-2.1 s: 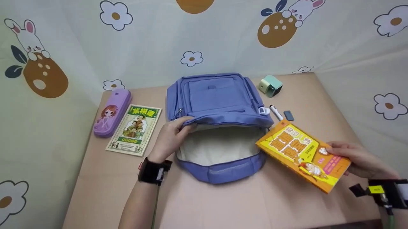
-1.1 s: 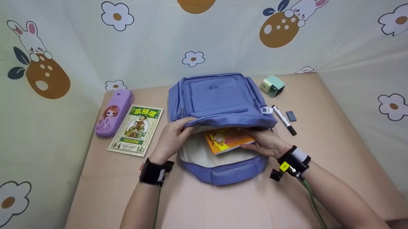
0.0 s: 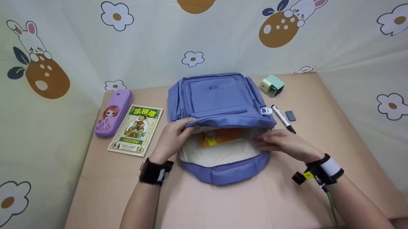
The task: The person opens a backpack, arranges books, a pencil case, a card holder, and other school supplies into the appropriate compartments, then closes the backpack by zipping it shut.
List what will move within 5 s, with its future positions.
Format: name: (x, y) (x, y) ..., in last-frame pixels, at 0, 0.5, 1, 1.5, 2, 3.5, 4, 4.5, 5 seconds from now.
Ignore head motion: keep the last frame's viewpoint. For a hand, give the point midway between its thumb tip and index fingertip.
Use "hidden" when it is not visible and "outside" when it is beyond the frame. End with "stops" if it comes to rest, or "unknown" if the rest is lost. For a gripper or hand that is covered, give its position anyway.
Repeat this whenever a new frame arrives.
green and cream book: (136, 130) (136, 130) (136, 130) (136, 130) (136, 130) (144, 133) (146, 131) (148, 116) (223, 174)
left hand: (193, 125) (194, 126) (195, 126) (196, 128) (161, 121) (133, 147) (126, 139) (124, 125) (190, 168)
right hand: (257, 139) (276, 116) (253, 123) (251, 120) (250, 120) stops

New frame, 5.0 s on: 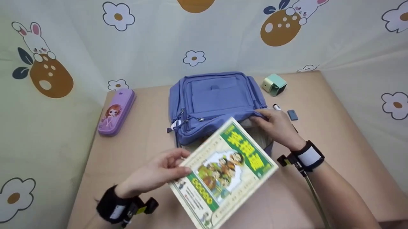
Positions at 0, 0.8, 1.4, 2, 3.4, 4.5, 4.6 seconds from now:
green and cream book: (221, 173) (212, 149) (215, 146) (218, 138) (219, 139) hidden hidden
left hand: (189, 167) (192, 155) (193, 160) (198, 146) (189, 127) (202, 152) (202, 155)
right hand: (248, 120) (248, 120) (248, 120) (245, 121) (245, 122) (247, 142) (248, 146)

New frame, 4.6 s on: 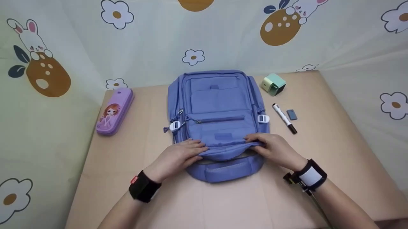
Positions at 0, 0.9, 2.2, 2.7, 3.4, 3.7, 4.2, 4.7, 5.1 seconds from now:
left hand: (202, 155) (204, 164) (221, 162) (220, 161) (220, 161) (224, 162) (259, 164) (250, 152) (249, 152)
right hand: (247, 146) (247, 161) (247, 160) (269, 122) (261, 118) (262, 117) (262, 116) (263, 117) (268, 128)

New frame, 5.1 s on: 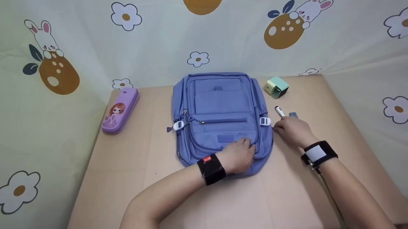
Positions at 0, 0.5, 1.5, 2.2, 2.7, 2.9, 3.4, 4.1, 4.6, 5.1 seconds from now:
left hand: (252, 153) (253, 154) (253, 154) (242, 156) (242, 155) (242, 154) (239, 160) (228, 158) (230, 160) (215, 159)
right hand: (271, 130) (270, 129) (274, 142) (274, 143) (273, 149) (272, 152) (271, 152) (270, 157) (258, 164) (258, 164)

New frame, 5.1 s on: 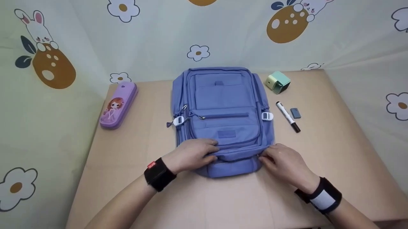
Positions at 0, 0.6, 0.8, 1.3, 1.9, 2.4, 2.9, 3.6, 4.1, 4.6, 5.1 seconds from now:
left hand: (216, 155) (213, 154) (212, 155) (205, 156) (200, 154) (200, 154) (200, 155) (203, 156) (201, 169) stops
right hand: (259, 161) (251, 163) (242, 165) (240, 165) (234, 166) (210, 167) (237, 155) (241, 153) (240, 152) (240, 152) (235, 156)

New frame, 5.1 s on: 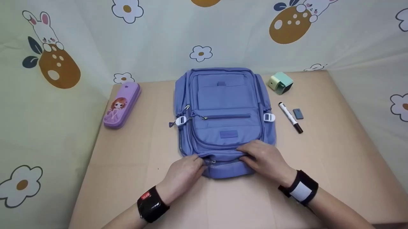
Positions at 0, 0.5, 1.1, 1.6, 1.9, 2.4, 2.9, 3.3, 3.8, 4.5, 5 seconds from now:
left hand: (202, 168) (194, 168) (186, 164) (190, 166) (190, 164) (173, 158) (176, 158) (175, 156) (173, 145) (173, 140) (173, 141)
right hand: (237, 156) (238, 155) (236, 156) (216, 159) (215, 161) (217, 160) (208, 161) (204, 160) (205, 159) (199, 160) (192, 160)

